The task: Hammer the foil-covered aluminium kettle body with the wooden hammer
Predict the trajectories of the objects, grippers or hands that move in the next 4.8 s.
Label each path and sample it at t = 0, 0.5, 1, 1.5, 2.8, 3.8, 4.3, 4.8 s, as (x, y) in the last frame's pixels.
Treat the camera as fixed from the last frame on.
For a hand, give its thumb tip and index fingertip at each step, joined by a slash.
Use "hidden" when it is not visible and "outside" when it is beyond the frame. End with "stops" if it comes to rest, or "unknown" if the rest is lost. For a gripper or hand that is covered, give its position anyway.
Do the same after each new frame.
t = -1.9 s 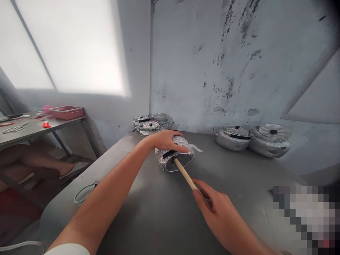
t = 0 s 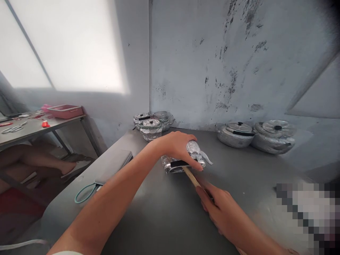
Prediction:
right hand: (198, 187)/(191, 182) (199, 187)/(189, 173) (198, 189)/(187, 170) (200, 187)/(189, 173) (199, 188)/(189, 171) (199, 190)/(188, 170) (199, 188)/(189, 172) (200, 187)/(191, 172)

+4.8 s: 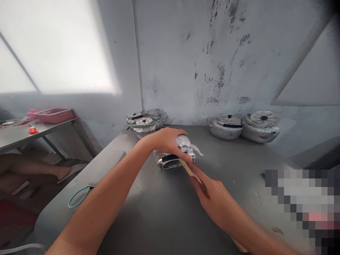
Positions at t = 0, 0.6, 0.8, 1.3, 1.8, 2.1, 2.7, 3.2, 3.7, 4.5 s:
wooden-handled hammer: (196, 179) (192, 179) (192, 179) (191, 179) (190, 179) (191, 179) (196, 189) (196, 188) (196, 187) (194, 186)
right hand: (192, 179)/(184, 165) (192, 181)/(183, 164) (191, 182)/(182, 165) (192, 182)/(182, 165) (191, 182)/(181, 167) (191, 181)/(181, 168) (189, 176)/(188, 190) (187, 176)/(188, 189) (189, 176)/(189, 189) (191, 178)/(190, 191)

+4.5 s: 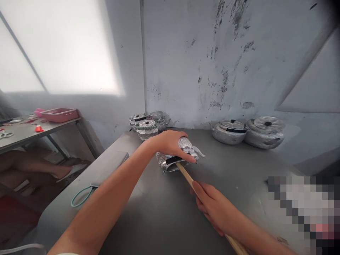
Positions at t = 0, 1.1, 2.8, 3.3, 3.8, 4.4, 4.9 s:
foil-covered aluminium kettle: (177, 154) (177, 154) hidden hidden (171, 134) (173, 145) (177, 142)
wooden-handled hammer: (197, 191) (197, 191) (237, 170) (239, 180) (230, 205) (217, 184) (208, 176)
right hand: (193, 182)/(193, 196) (193, 183)/(192, 197) (221, 171)/(230, 185) (220, 173)/(220, 179) (213, 177)/(210, 182) (211, 181)/(218, 190) (204, 176)/(207, 186)

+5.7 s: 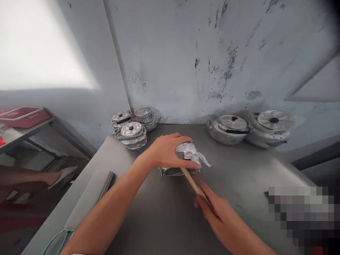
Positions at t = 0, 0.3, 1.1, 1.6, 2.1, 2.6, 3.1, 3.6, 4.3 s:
wooden-handled hammer: (201, 194) (198, 194) (199, 199) (199, 193) (193, 189) (193, 191) (196, 193) stops
left hand: (199, 168)/(194, 143) (195, 162)/(194, 144) (192, 159)/(189, 144) (189, 154)/(185, 140) (187, 150)/(182, 138) (190, 154)/(185, 141) (192, 156)/(187, 142) stops

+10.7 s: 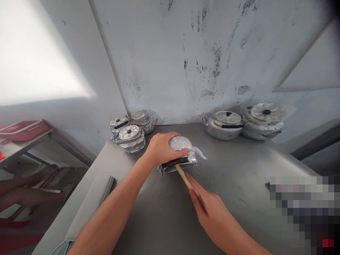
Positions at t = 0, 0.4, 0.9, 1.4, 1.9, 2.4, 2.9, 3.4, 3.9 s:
wooden-handled hammer: (192, 189) (191, 189) (191, 189) (193, 189) (194, 188) (194, 190) (194, 189) (199, 185) (197, 186)
left hand: (188, 149)/(182, 138) (188, 150)/(182, 138) (188, 150)/(182, 138) (188, 150)/(182, 138) (188, 150)/(182, 138) (191, 153)/(186, 139) (191, 152)/(184, 139) (189, 150)/(183, 138) (181, 141)/(176, 135)
right hand: (192, 190)/(183, 172) (192, 190)/(183, 172) (191, 191)/(183, 173) (193, 190)/(183, 171) (195, 190)/(186, 171) (196, 191)/(186, 170) (195, 192)/(185, 173) (198, 187)/(190, 167) (198, 192)/(189, 181)

